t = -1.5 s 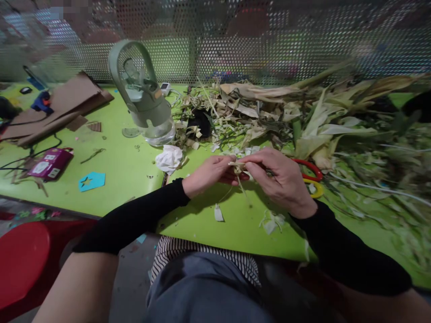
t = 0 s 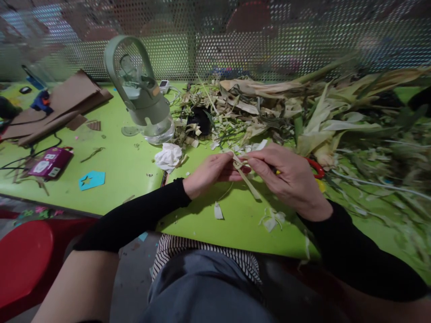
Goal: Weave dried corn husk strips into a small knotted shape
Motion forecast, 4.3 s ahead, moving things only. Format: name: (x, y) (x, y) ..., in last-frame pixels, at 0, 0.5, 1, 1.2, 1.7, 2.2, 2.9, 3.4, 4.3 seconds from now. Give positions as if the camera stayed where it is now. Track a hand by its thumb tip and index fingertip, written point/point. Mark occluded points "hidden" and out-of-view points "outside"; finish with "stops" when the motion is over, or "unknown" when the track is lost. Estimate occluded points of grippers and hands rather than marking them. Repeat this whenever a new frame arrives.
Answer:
pale knotted corn husk strips: (238, 163) (237, 162) (238, 162) (241, 163) (248, 165) (247, 162) (246, 148) (245, 156) (241, 157)
left hand: (236, 150)/(246, 164) (231, 152)/(244, 161) (233, 151)/(246, 160) (244, 150)/(246, 166) (243, 167)/(249, 163) (249, 163)/(251, 163) (241, 149)/(250, 148) (242, 157)/(237, 160) (238, 158)/(237, 160)
right hand: (247, 159)/(238, 163) (245, 158)/(237, 159) (244, 161)/(249, 168) (248, 161)/(254, 168) (255, 161)/(257, 168) (249, 156)/(248, 163) (256, 144)/(261, 149) (251, 144)/(247, 153) (247, 146)/(243, 163)

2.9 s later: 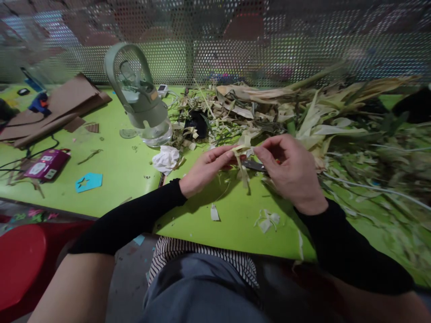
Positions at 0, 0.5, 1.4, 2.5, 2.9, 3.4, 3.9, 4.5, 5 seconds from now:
pale knotted corn husk strips: (241, 151) (240, 158) (236, 160) (234, 149) (229, 146) (236, 152) (245, 164) (245, 156) (244, 160)
left hand: (236, 151)/(245, 151) (237, 159)/(233, 162) (233, 160)/(233, 162) (240, 150)/(237, 154) (232, 144)/(237, 146) (237, 152)/(233, 154) (251, 172)/(244, 172) (236, 148)/(247, 153) (247, 161)/(246, 155)
right hand: (250, 147)/(255, 152) (245, 147)/(242, 156) (241, 149)/(239, 165) (229, 165)/(236, 178) (231, 158)/(234, 171) (253, 145)/(251, 155) (245, 150)/(248, 158) (261, 139)/(256, 151) (252, 146)/(250, 157)

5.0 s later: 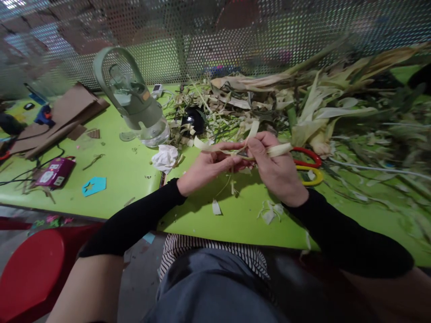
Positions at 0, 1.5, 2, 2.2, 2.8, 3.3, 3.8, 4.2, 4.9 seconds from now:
pale knotted corn husk strips: (241, 152) (234, 159) (244, 165) (246, 166) (229, 143) (231, 145) (231, 149) (231, 150) (237, 156)
left hand: (244, 153)/(243, 147) (244, 174)/(242, 184) (253, 177)/(244, 179) (254, 168)/(249, 179) (227, 143)/(236, 139) (229, 148)/(237, 147) (230, 153)/(231, 153) (237, 150)/(235, 153) (247, 160)/(236, 161)
right hand: (247, 137)/(247, 148) (227, 157)/(230, 162) (233, 150)/(241, 158) (233, 151)/(243, 159) (239, 138)/(241, 145) (224, 154)/(229, 161) (226, 158)/(242, 170) (234, 153)/(245, 167) (234, 146)/(244, 156)

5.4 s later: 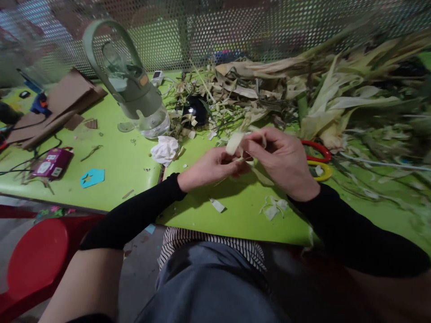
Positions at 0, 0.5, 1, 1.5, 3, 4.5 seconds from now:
pale knotted corn husk strips: (241, 153) (248, 158) (237, 144) (235, 143) (237, 144) (229, 139)
left hand: (250, 166)/(245, 166) (262, 171)/(254, 173) (238, 144)/(239, 145) (234, 143)/(236, 143) (246, 144)/(238, 146) (232, 141)/(232, 138)
right hand: (235, 140)/(245, 149) (238, 137)/(248, 147) (235, 142)/(243, 145) (236, 141)/(244, 147) (234, 144)/(244, 151) (233, 153)/(226, 152)

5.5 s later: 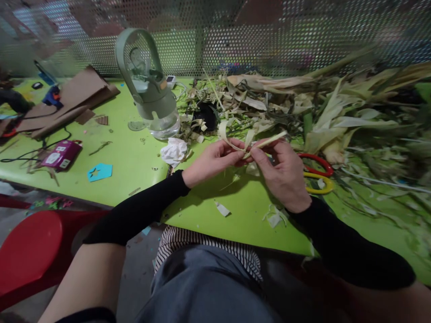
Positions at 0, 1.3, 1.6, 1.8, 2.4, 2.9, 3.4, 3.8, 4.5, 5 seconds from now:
pale knotted corn husk strips: (246, 151) (241, 150) (244, 149) (238, 145) (243, 151) (244, 150) (242, 149) (240, 157) (244, 158) (244, 159)
left hand: (251, 153)/(246, 151) (246, 148)/(242, 146) (249, 153)/(242, 149) (241, 146)/(236, 142) (251, 164)/(247, 164) (246, 152)/(243, 159) (253, 148)/(247, 165) (247, 165)/(235, 177) (244, 153)/(235, 164) (245, 162)/(245, 166)
right hand: (249, 148)/(251, 151) (246, 151)/(249, 158) (246, 149)/(249, 153) (242, 152)/(244, 157) (245, 153)/(250, 150) (245, 155)/(242, 156) (243, 155)/(242, 154) (239, 155)/(240, 157) (246, 156)/(246, 163) (246, 157)/(247, 163)

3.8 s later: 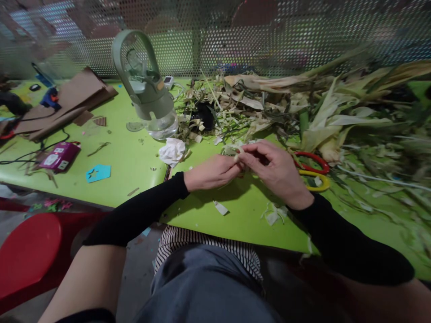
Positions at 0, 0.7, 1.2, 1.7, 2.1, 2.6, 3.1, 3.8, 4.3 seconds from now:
pale knotted corn husk strips: (238, 156) (242, 157) (241, 158) (240, 162) (240, 160) (239, 157) (242, 151) (244, 147) (237, 152)
left hand: (244, 164)/(233, 176) (241, 152)/(233, 163) (242, 161)/(243, 165) (244, 175)/(243, 169) (238, 164)/(237, 162) (240, 160)/(237, 160) (244, 151)/(238, 152) (244, 149)/(241, 153) (242, 141)/(236, 160)
right hand: (236, 154)/(238, 156) (243, 155)/(244, 162) (243, 156)/(244, 162) (241, 159)/(241, 165) (240, 166)/(237, 163) (241, 162)/(238, 161) (243, 153)/(246, 151) (245, 147)/(247, 149) (243, 155)/(237, 157)

